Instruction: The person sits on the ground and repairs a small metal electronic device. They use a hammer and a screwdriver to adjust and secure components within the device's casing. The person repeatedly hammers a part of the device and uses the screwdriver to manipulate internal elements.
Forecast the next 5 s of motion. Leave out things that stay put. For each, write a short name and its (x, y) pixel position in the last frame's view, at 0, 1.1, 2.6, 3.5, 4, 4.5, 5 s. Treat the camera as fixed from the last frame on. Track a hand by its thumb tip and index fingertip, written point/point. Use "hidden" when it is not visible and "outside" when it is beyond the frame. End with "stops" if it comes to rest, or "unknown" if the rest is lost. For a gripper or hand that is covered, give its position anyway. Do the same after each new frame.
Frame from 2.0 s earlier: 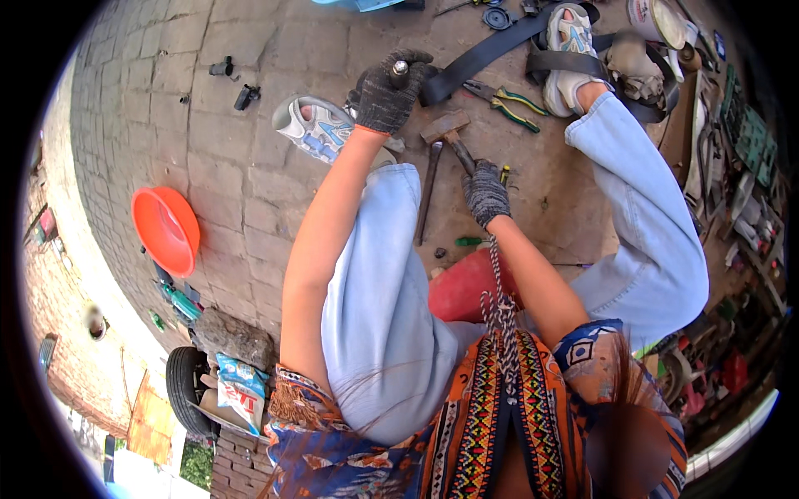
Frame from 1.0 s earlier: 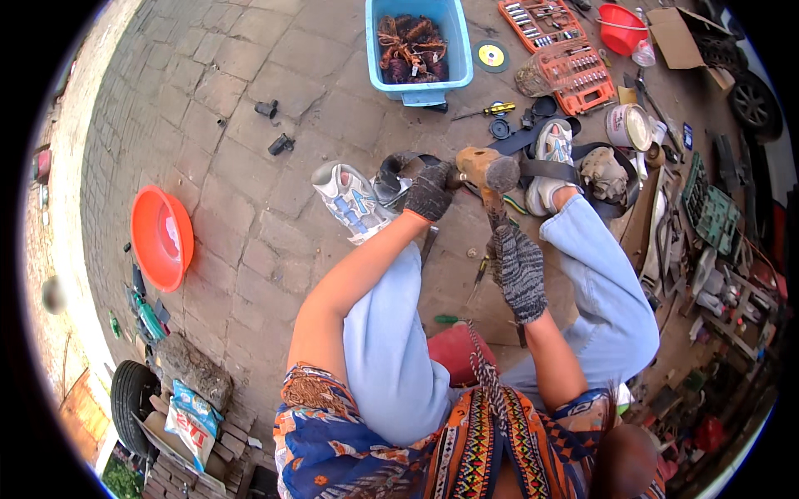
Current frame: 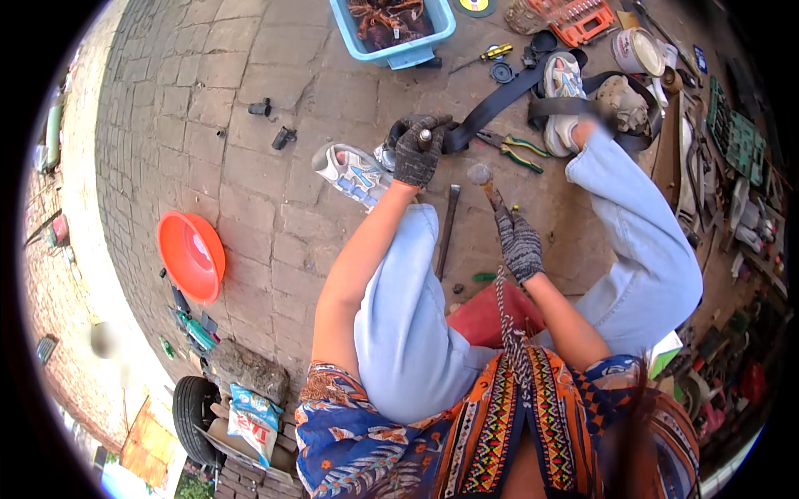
dark-handled screwdriver: (424, 137) (422, 121) (434, 174) (418, 157) (418, 156) (422, 156) (425, 147)
metal seat belt retractor: (392, 147) (393, 152) (360, 148) (380, 157) (379, 151) (377, 141) (371, 150)
left hand: (440, 132)/(447, 122) (394, 163)/(382, 141) (351, 156)/(344, 146) (365, 165)/(358, 143) (364, 156)/(357, 139) (383, 156)/(344, 126) (374, 171)/(351, 116)
right hand: (494, 222)/(499, 220) (444, 121)/(443, 108) (437, 184)/(439, 191) (432, 183)/(435, 180) (432, 182)/(436, 177) (435, 185)/(440, 180) (428, 176)/(439, 169)

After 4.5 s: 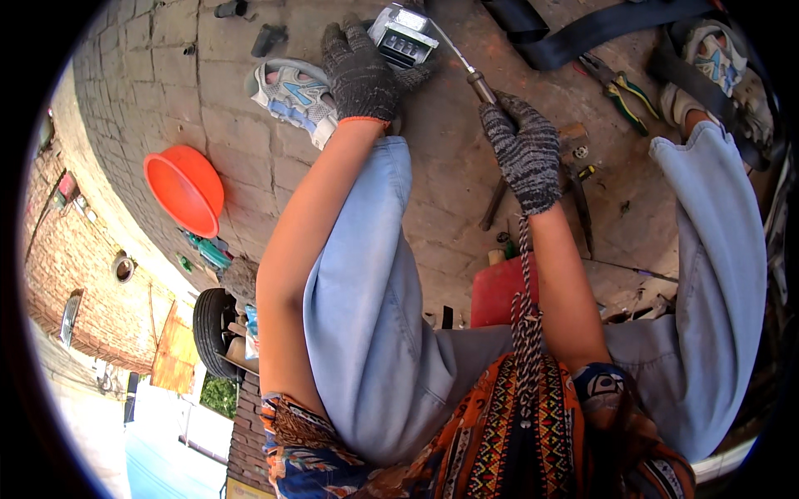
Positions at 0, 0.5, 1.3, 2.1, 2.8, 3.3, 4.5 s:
rusty hammer: (572, 150) (572, 150) (572, 150) (572, 150) (554, 140) (564, 126) (409, 116)
dark-handled screwdriver: (476, 79) (479, 64) (434, 24) (450, 65) (425, 68) stops
metal seat belt retractor: (402, 37) (392, 51) (393, 51) (368, 40) (373, 35) (385, 26) (355, 29)
left hand: (412, 57)/(351, 16) (397, 77)/(361, 3) (389, 76)/outside (376, 78)/(337, 4) (377, 69)/(339, 4) (392, 57)/outside (368, 81)/(320, 6)
right hand: (486, 111)/(493, 100) (477, 95)/(492, 84) (417, 32)/(453, 38) (461, 97)/(480, 73) (552, 156)/(574, 145) (556, 143)/(570, 131) (356, 30)/outside

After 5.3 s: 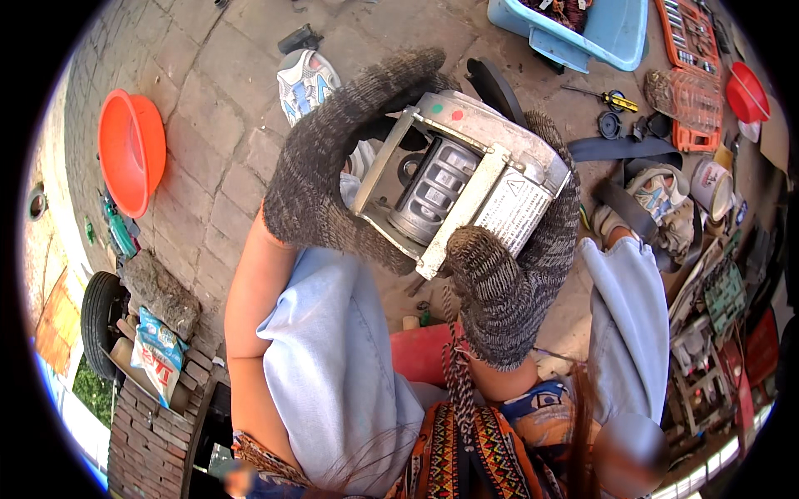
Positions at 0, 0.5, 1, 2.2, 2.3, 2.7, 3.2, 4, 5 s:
rusty hammer: (428, 192) (428, 192) (428, 192) (443, 192) (442, 190) (489, 148) (482, 68) (495, 67) (470, 75)
metal seat belt retractor: (459, 181) (457, 171) (445, 88) (420, 98) (421, 91) (424, 86) (424, 82) (428, 83) (416, 83)
left hand: (428, 167)/(406, 39) (434, 160)/(406, 41) (402, 136)/(450, 90) (418, 117)/(392, 45) (416, 114)/(396, 41) (417, 68)/(380, 42) (426, 98)/(374, 47) (416, 98)/(377, 46) (410, 95)/(369, 48)
right hand: (442, 238)/(538, 135) (436, 215)/(526, 136) (405, 140)/(465, 71) (453, 216)/(464, 207) (452, 216)/(460, 207) (479, 183)/(472, 182) (466, 123)/(466, 103) (472, 110)/(472, 102) (459, 116)/(464, 122)

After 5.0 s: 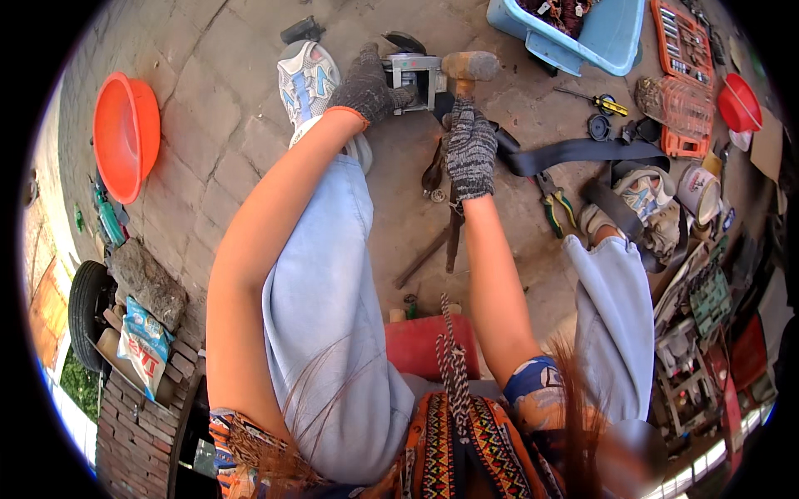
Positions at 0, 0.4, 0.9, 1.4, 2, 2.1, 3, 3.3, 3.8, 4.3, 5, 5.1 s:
rusty hammer: (468, 75) (534, 162) (561, 158) stops
metal seat belt retractor: (415, 80) (415, 82) (458, 102) (459, 131) (456, 133) (456, 135) (460, 160) (456, 158) (454, 156) (450, 154) (408, 121) (409, 126)
left hand: (408, 91)/(371, 43) (415, 79)/(396, 57) (437, 143)/(418, 76) (460, 192)/(444, 102) (454, 195)/(437, 96) (454, 189)/(436, 94) (439, 197)/(433, 114) (434, 201)/(423, 111) (436, 194)/(427, 107) (439, 183)/(428, 110) (403, 126)/(379, 92) (405, 123)/(378, 81)
right hand: (455, 113)/(459, 119) (509, 177)/(530, 176) (446, 149)/(507, 94) (454, 173)/(513, 121) (461, 169)/(509, 122) (456, 174)/(506, 123) (438, 198)/(501, 139) (442, 187)/(496, 128) (448, 181)/(489, 127) (446, 174)/(485, 127) (418, 140)/(437, 113) (411, 145)/(427, 127)

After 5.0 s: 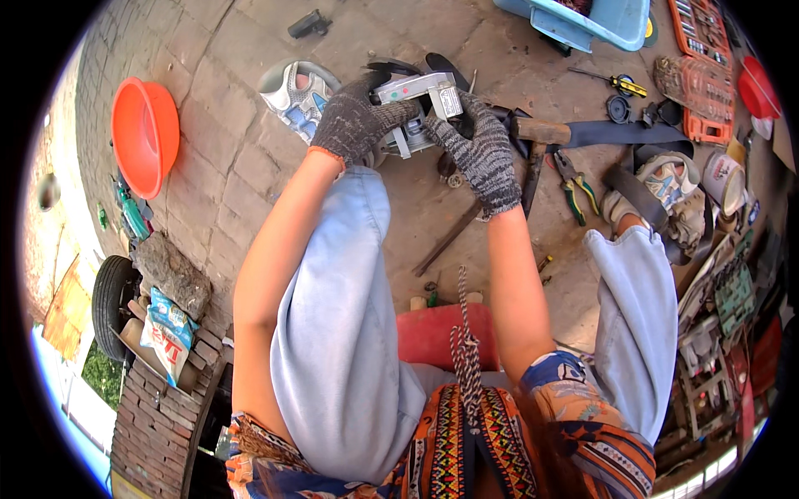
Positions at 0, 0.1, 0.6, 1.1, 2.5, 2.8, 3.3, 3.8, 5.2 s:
dark-handled screwdriver: (449, 160) (449, 160) (456, 131) (505, 113) (424, 109) (471, 180) (535, 237) (521, 113) hidden
metal seat belt retractor: (415, 106) (418, 111) (421, 101) (415, 99) (423, 99) (420, 99) (416, 74) stops
left hand: (411, 111)/(388, 79) (414, 109)/(386, 68) (416, 86)/(428, 47) (411, 98)/(418, 75) (415, 105)/(433, 78) (404, 102)/(419, 67) (357, 205)/(364, 167) (398, 149)/(403, 116) (468, 74)/(481, 43)
right hand: (426, 124)/(446, 98) (421, 130)/(439, 112) (429, 159)/(453, 145) (510, 140)/(521, 128) (433, 109)/(449, 96) (468, 194)/(480, 172) (515, 212)/(542, 184) (501, 93)/(505, 73) (447, 58)/(450, 41)

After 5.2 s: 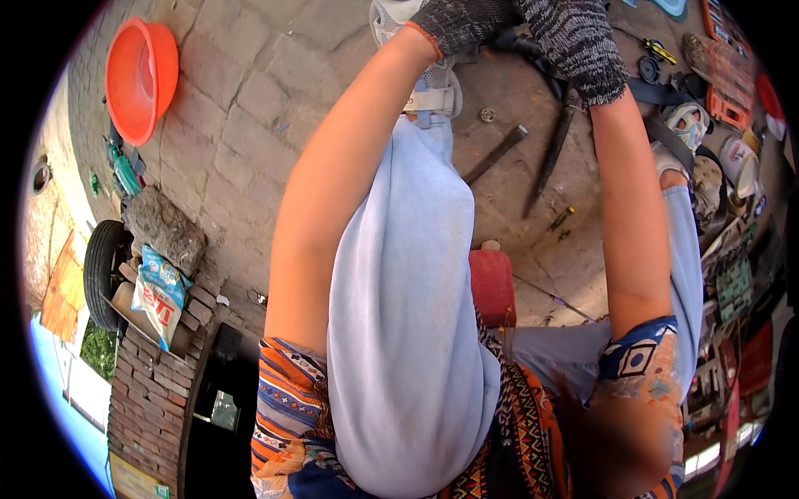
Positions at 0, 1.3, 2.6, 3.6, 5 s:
rusty hammer: (559, 131) (628, 14) hidden (771, 129) (670, 57)
dark-handled screwdriver: hidden outside outside (536, 16) outside
left hand: (523, 4)/outside (528, 11)/(538, 6) (523, 12)/(539, 13) (550, 50)/(556, 45) (525, 28)/(542, 27)
right hand: outside (638, 110)/(598, 127) (658, 148)/(660, 110) (738, 227)/(690, 220) (654, 170)/(619, 191)

